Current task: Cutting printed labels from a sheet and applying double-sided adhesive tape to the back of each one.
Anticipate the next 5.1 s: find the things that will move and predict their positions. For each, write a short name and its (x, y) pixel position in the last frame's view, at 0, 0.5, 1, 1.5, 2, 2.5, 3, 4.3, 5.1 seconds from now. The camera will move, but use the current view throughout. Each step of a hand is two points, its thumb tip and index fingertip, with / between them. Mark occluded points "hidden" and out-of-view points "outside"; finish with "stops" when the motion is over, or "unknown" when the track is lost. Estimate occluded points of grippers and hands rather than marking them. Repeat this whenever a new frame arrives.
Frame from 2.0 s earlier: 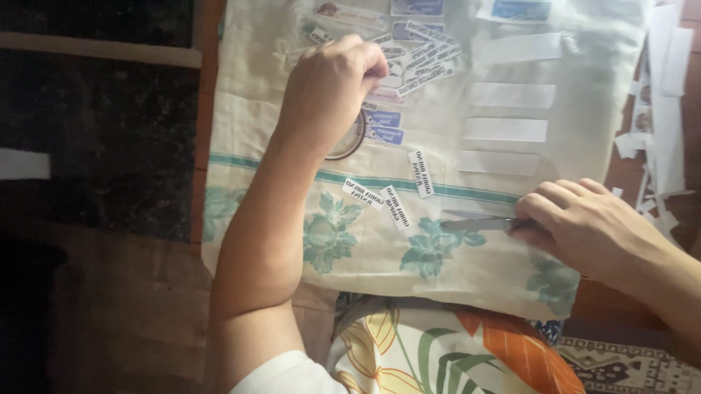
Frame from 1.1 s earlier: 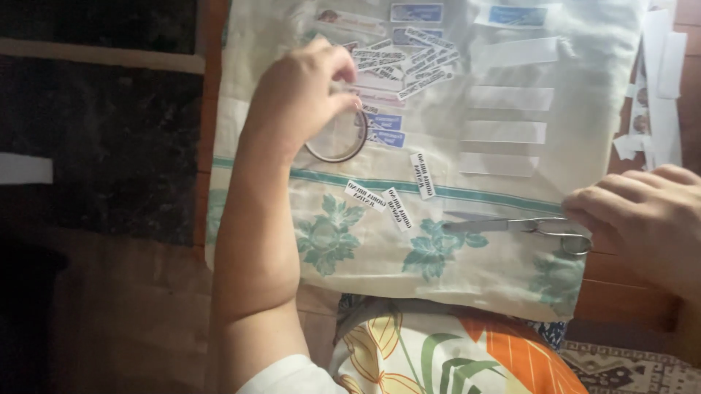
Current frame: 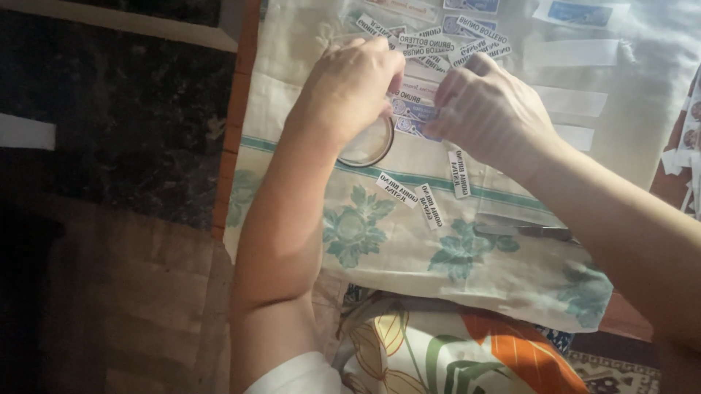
blue printed label with white back: (416, 111) (452, 99) (574, 65) (575, 98) (559, 98) (554, 102) stops
left hand: (387, 114)/(391, 92) (442, 94)/(442, 60) (601, 63)/(576, 67) (560, 103)/(548, 101) (522, 139)/(504, 121) (530, 167)/(535, 106) (526, 165)/(532, 107) (528, 169)/(531, 109) (537, 166)/(535, 102)
right hand: (432, 128)/(433, 126) (459, 118)/(475, 115) (592, 75)/(578, 69) (596, 98)/(602, 99) (585, 95)/(585, 109) (579, 98)/(579, 108) (578, 98)/(579, 109) (614, 132)/(579, 109) (595, 135)/(572, 110)

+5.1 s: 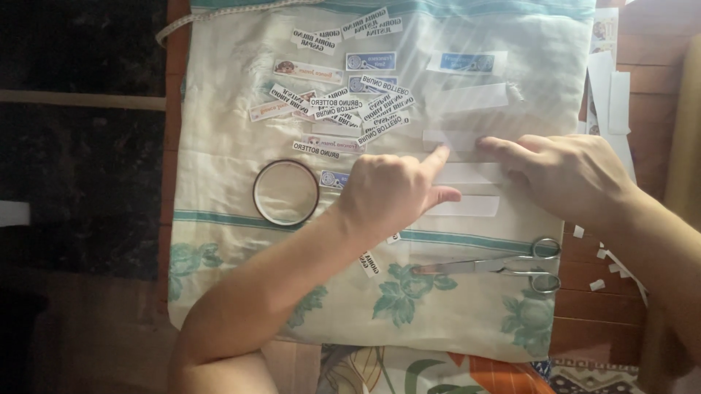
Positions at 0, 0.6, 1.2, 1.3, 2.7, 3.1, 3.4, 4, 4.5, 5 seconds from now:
thin amber tape roll: (286, 193) (282, 190) (278, 188) (285, 182) (479, 187) (479, 190) (470, 191) (469, 188) (469, 220) (483, 223)
left hand: (456, 204)/(442, 145) (336, 182)/(320, 179) (313, 204)/(297, 208) (319, 205)/(304, 209) (465, 228)/(444, 222) (469, 231)/(448, 224) (470, 228)/(451, 217) (465, 225)/(452, 214) (490, 278)/(460, 215) (493, 284)/(459, 128)
right hand: (511, 164)/(485, 145) (527, 146)/(504, 133) (521, 190)/(501, 171) (514, 195)/(493, 175) (490, 199)/(480, 136) (501, 170)/(498, 135) (497, 193)/(506, 158) (483, 218)/(493, 201) (488, 181)/(483, 172) (481, 183)/(481, 157)

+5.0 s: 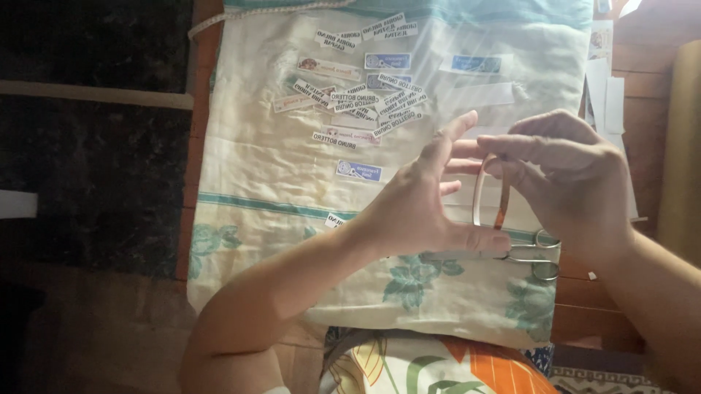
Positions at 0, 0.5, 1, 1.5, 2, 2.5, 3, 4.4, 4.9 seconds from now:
thin amber tape roll: (492, 197) (487, 163) (478, 159) (473, 157) (473, 161) (477, 161) (477, 161) (474, 191) (461, 200)
left hand: (501, 245)/(470, 115) (507, 212)/(460, 96) (509, 207)/(454, 97) (504, 205)/(450, 101) (499, 209)/(455, 108) (502, 212)/(457, 112) (500, 215)/(454, 114) (495, 198)/(499, 165) (484, 180)/(491, 175)
right hand: (489, 166)/(490, 141) (498, 200)/(509, 136) (493, 194)/(521, 145) (492, 192)/(519, 141) (489, 190)/(521, 151) (489, 196)/(522, 149) (503, 187)/(539, 138) (518, 161)/(515, 151) (516, 162)/(513, 152)

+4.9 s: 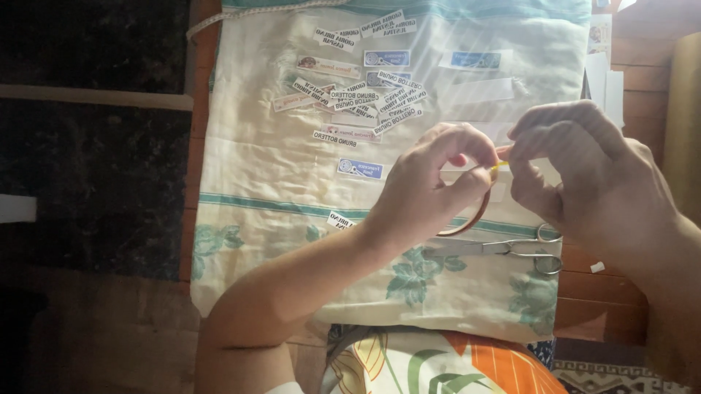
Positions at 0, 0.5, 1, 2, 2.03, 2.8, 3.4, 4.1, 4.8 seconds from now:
metal scissors: (496, 247) (496, 247) (497, 249) (522, 248) (533, 249) (609, 132) (520, 151) (538, 136) (543, 111)
thin amber tape roll: (463, 197) (449, 203) (435, 198) (432, 193) (432, 193) (439, 201) (443, 205) (450, 200) (446, 205)
left hand: (487, 177)/(493, 172) (479, 176)/(483, 176) (467, 169)/(467, 168) (463, 169)/(462, 167) (463, 170)/(462, 168) (471, 176)/(473, 171) (475, 184)/(479, 167) (467, 194)/(478, 149) (477, 201)/(495, 153)
right hand: (518, 158)/(515, 148) (549, 213)/(545, 202) (543, 253)/(555, 238) (586, 254)/(585, 243) (591, 256)/(598, 248) (566, 198)/(591, 159) (490, 169)/(496, 169) (510, 156)/(512, 171) (528, 148)/(510, 143)

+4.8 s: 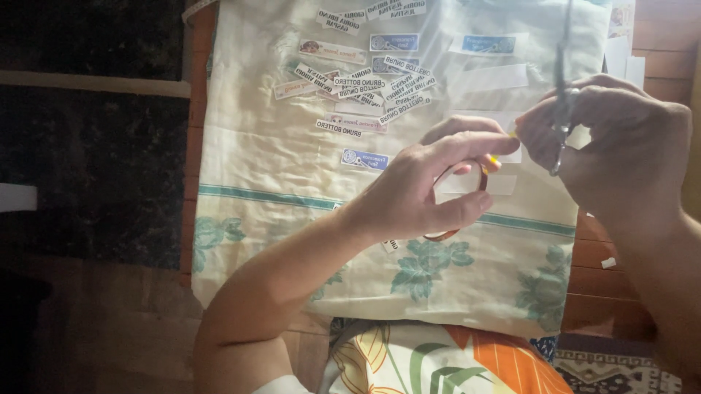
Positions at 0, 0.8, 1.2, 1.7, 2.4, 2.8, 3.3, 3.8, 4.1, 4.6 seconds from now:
metal scissors: (563, 98) (549, 196) (539, 192) (542, 197) (523, 248) (492, 252) stops
thin amber tape roll: (456, 199) (446, 190) (442, 191) (442, 193) (439, 195) (440, 204) (447, 203) (442, 185) (413, 180) (374, 172)
small piece of yellow tape: hidden hidden hidden hidden (491, 149) (504, 156) (510, 161) (543, 113) (529, 95) (508, 91)
left hand: (489, 195)/(510, 144) (477, 197)/(499, 135) (473, 200)/(501, 141) (473, 206)/(500, 145) (467, 208)/(499, 142) (469, 216)/(471, 152) (478, 225)/(484, 151) (456, 180)/(475, 148) (405, 170)/(429, 141) (497, 204)/(478, 124)
right hand: (543, 139)/(525, 133) (586, 262)/(616, 222) (581, 256)/(603, 228) (581, 258)/(610, 231) (559, 282)/(569, 235) (555, 250)/(558, 239) (515, 150)/(525, 151) (555, 121)/(555, 113) (532, 131)/(542, 88) (508, 130)/(523, 97)

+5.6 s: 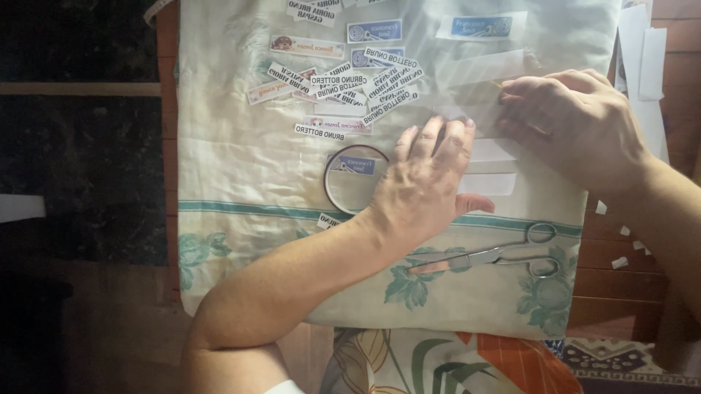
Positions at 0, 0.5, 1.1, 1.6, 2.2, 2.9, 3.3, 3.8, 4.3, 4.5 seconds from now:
small piece of yellow tape: (495, 83) (497, 85) (497, 86) (494, 89) (508, 81) (502, 114) (491, 116) (492, 116) (484, 119) hidden
left hand: (495, 207)/(469, 122) (497, 204)/(465, 117) (493, 204)/(465, 117) (491, 204)/(465, 118) (492, 202)/(465, 121) (494, 193)/(484, 121) (493, 192)/(486, 120) (493, 193)/(485, 121) (492, 192)/(483, 122) (494, 195)/(479, 118)
right hand: (500, 123)/(511, 91) (505, 122)/(512, 86) (500, 126)/(511, 89) (498, 125)/(508, 93) (515, 111)/(521, 96) (521, 105)/(519, 114) (494, 108)/(509, 119) (494, 111)/(530, 125) (540, 116)/(515, 109) (522, 123)/(513, 113)

